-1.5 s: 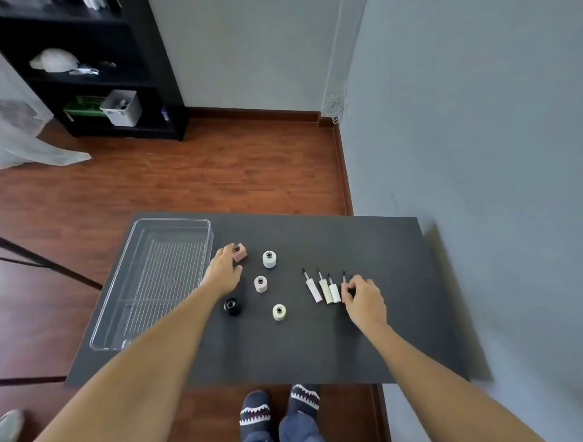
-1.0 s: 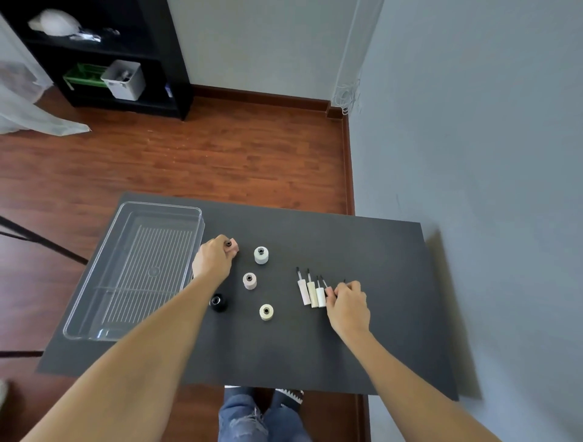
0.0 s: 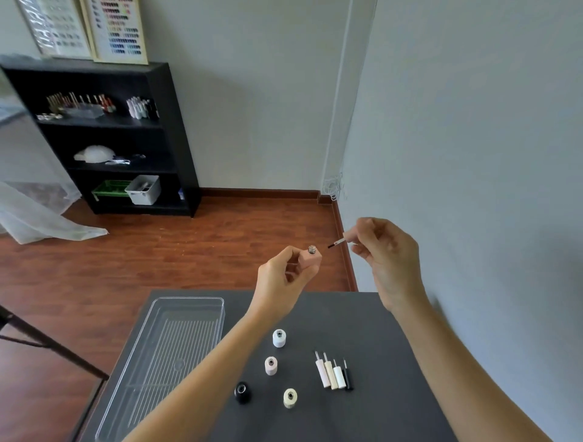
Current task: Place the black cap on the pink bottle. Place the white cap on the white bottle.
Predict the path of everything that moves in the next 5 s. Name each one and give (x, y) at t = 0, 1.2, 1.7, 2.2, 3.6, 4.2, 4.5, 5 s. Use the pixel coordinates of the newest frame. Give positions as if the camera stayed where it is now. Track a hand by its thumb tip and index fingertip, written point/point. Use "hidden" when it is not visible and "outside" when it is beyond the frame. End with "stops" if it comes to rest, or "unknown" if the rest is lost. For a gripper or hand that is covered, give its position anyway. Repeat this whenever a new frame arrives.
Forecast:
pink square polish bottle: (311, 258) (322, 235) (327, 227) (328, 226) (330, 231) (317, 258) (316, 301) (325, 328)
pink brush cap: (349, 238) (331, 214) (333, 208) (334, 207) (339, 204) (323, 238) (322, 286) (331, 317)
left hand: (315, 267)/(312, 264) (326, 241)/(323, 236) (333, 229)/(328, 229) (335, 226)/(329, 228) (338, 233)/(332, 227) (321, 262)/(317, 259) (301, 309)/(296, 292) (275, 353)/(277, 334)
right hand: (358, 221)/(354, 230) (318, 208)/(335, 208) (318, 194)/(339, 194) (322, 195)/(336, 192) (340, 197)/(332, 189) (318, 232)/(321, 229) (320, 285)/(324, 286) (330, 322)/(331, 323)

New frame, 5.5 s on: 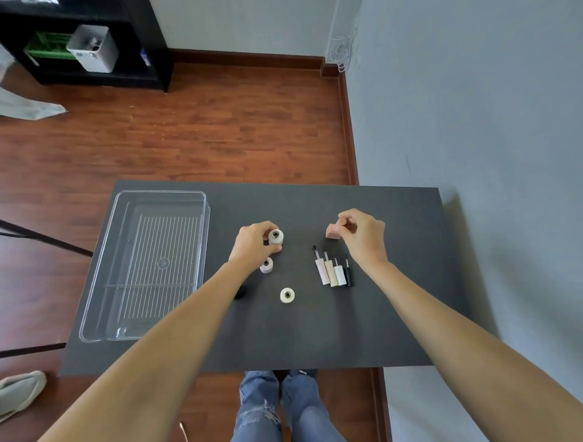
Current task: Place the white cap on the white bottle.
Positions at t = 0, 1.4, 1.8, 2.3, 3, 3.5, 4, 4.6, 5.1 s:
white polish bottle: (275, 238) (276, 217) (312, 137) (338, 63) (355, 49) (358, 49) (362, 46) (370, 51) (367, 64)
white brush cap: (340, 274) (345, 249) (394, 146) outside outside (380, 1) outside outside (396, 3)
left hand: (276, 249)/(278, 238) (284, 227)/(277, 219) (325, 155)/(318, 138) (359, 90)/(342, 69) (374, 77)/(355, 59) (381, 71)/(362, 56) (385, 67)/(365, 55) (390, 72)/(371, 58) (391, 81)/(371, 67)
right hand: (337, 227)/(339, 222) (345, 248)/(348, 259) (391, 142)/(384, 148) outside (349, 5)/(384, 9) outside outside outside (367, 2)/outside

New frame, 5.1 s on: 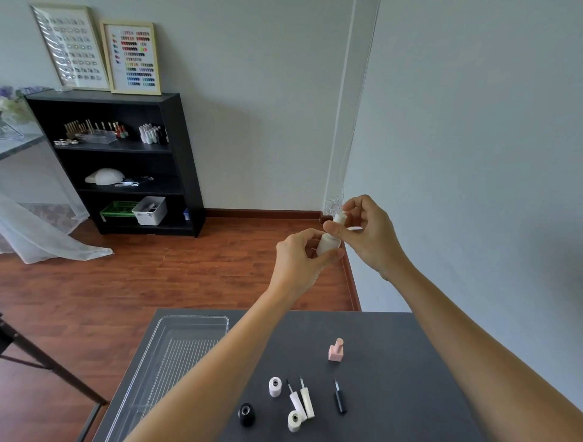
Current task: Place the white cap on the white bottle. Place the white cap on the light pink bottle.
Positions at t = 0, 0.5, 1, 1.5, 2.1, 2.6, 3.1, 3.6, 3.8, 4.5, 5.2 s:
white polish bottle: (328, 244) (329, 242) (327, 242) (325, 259) (306, 339) (310, 361) stops
white brush cap: (338, 221) (338, 219) (337, 221) (334, 238) (311, 322) (314, 351) stops
light pink polish bottle: (275, 386) (275, 386) (275, 386) (275, 386) (275, 386) (274, 388) (271, 382) (267, 375) (267, 372) (279, 309) (325, 290)
pinkish-white brush cap: (297, 404) (297, 404) (297, 404) (297, 404) (297, 404) (297, 404) (297, 404) (294, 401) (292, 400) (318, 310) (356, 253)
left hand: (343, 248)/(334, 241) (344, 246)/(334, 239) (343, 246)/(334, 238) (337, 262)/(331, 257) (280, 374)/(282, 343) (267, 402)/(278, 381) (273, 393)/(274, 384) (272, 385)/(266, 379) (272, 383)/(268, 376) (288, 316)/(284, 309) (338, 292)/(328, 282)
right hand: (324, 222)/(338, 213) (327, 223)/(339, 213) (331, 224)/(339, 208) (327, 237)/(328, 230) (306, 328)/(308, 325) (321, 353)/(311, 351) (311, 360)/(308, 338) (288, 396)/(299, 392) (287, 399)/(298, 392) (313, 307)/(320, 315) (352, 240)/(348, 254)

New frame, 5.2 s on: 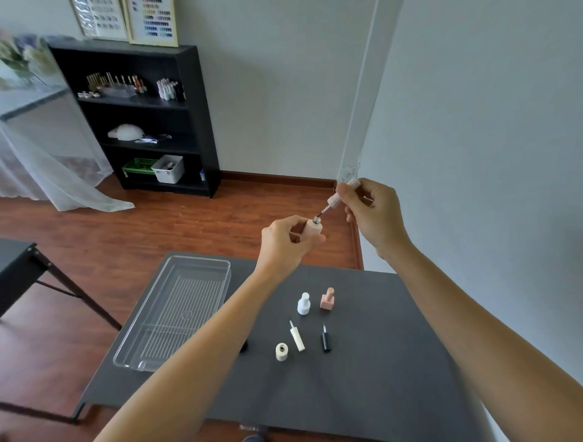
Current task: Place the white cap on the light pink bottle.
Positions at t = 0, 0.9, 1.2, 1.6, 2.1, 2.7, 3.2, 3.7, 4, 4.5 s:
light pink polish bottle: (312, 231) (309, 243) (294, 237) (281, 227) (281, 217) (298, 207) (298, 205) (300, 201) (301, 205) (304, 269)
pinkish-white brush cap: (342, 194) (336, 205) (308, 209) (294, 199) (290, 188) (305, 180) (302, 180) (305, 177) (307, 179) (317, 249)
left hand: (325, 236)/(317, 226) (326, 246)/(316, 235) (312, 240)/(303, 231) (299, 231)/(291, 223) (299, 222)/(291, 215) (311, 211)/(305, 206) (312, 210)/(304, 204) (314, 205)/(307, 199) (314, 208)/(309, 204) (304, 272)/(302, 260)
right hand: (340, 183)/(337, 198) (328, 194)/(329, 210) (298, 204)/(304, 215) (292, 197)/(289, 189) (290, 183)/(291, 175) (282, 170)/(315, 174) (284, 168)/(315, 166) (296, 167)/(303, 158) (303, 171)/(305, 165) (314, 243)/(318, 242)

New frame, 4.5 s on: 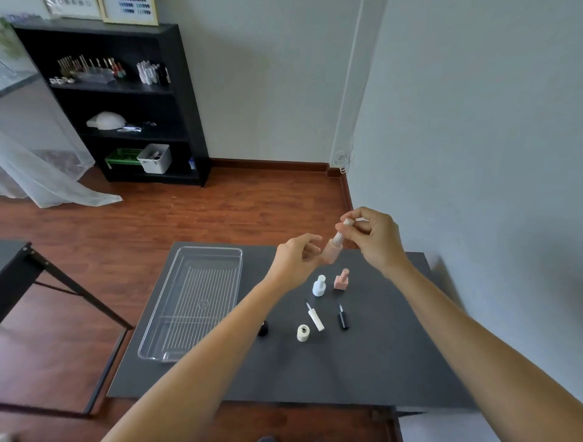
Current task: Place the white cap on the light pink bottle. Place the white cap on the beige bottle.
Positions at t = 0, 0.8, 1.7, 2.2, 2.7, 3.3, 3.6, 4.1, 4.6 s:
light pink polish bottle: (331, 252) (357, 300) (348, 312) (348, 304) stops
pinkish-white brush cap: (343, 231) (365, 291) (339, 330) (353, 298) (354, 293) stops
beige polish bottle: (302, 333) (303, 331) (299, 332) (295, 329) (281, 322) (267, 309) (292, 268) (325, 215) (326, 209)
cream brush cap: (316, 320) (316, 320) (316, 320) (316, 320) (316, 320) (300, 289) (340, 238) (365, 164) (355, 164)
left hand: (328, 254)/(324, 242) (306, 348)/(303, 327) (305, 341)/(301, 332) (300, 337)/(297, 328) (288, 329)/(285, 325) (277, 315)/(271, 312) (302, 273)/(299, 267) (339, 218)/(332, 213) (342, 212)/(333, 204)
right hand: (338, 225)/(342, 223) (367, 295)/(366, 294) (368, 351)/(344, 326) (353, 304)/(349, 306) (311, 311)/(313, 307) (298, 289)/(305, 298) (333, 240)/(338, 247) (355, 161)/(356, 163) (346, 164)/(348, 163)

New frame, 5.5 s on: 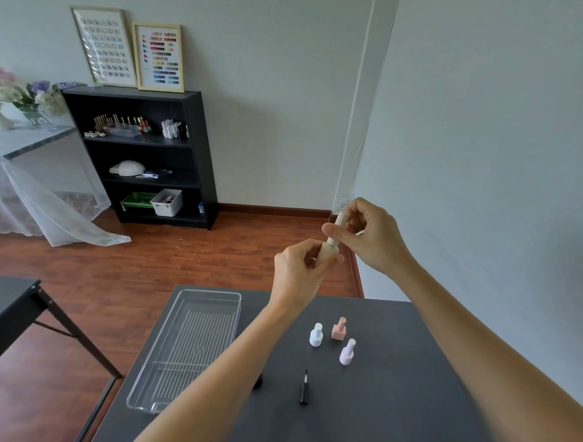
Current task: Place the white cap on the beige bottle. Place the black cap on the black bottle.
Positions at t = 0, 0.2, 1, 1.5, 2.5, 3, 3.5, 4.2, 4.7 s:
beige polish bottle: (326, 254) (325, 256) (330, 261) (329, 262) (314, 310) (321, 362) stops
cream brush cap: (337, 229) (338, 231) (342, 236) (342, 238) (324, 290) (326, 348) stops
black polish bottle: (259, 382) (259, 382) (259, 382) (259, 382) (259, 382) (259, 382) (258, 379) (263, 379) (281, 317)
black brush cap: (304, 393) (304, 393) (304, 393) (304, 393) (304, 393) (304, 393) (304, 393) (304, 389) (321, 303)
left hand: (341, 254)/(333, 252) (341, 255)/(332, 252) (345, 261)/(336, 259) (344, 262)/(337, 260) (321, 315)/(310, 296) (264, 395)/(250, 354) (263, 390)/(259, 373) (273, 387)/(259, 383) (294, 323)/(284, 318)
right hand: (324, 225)/(343, 222) (331, 230)/(325, 216) (332, 236)/(332, 218) (337, 242)/(334, 228) (319, 289)/(321, 287) (327, 355)/(328, 356) (329, 360)/(325, 351) (301, 391)/(313, 388) (315, 303)/(318, 306)

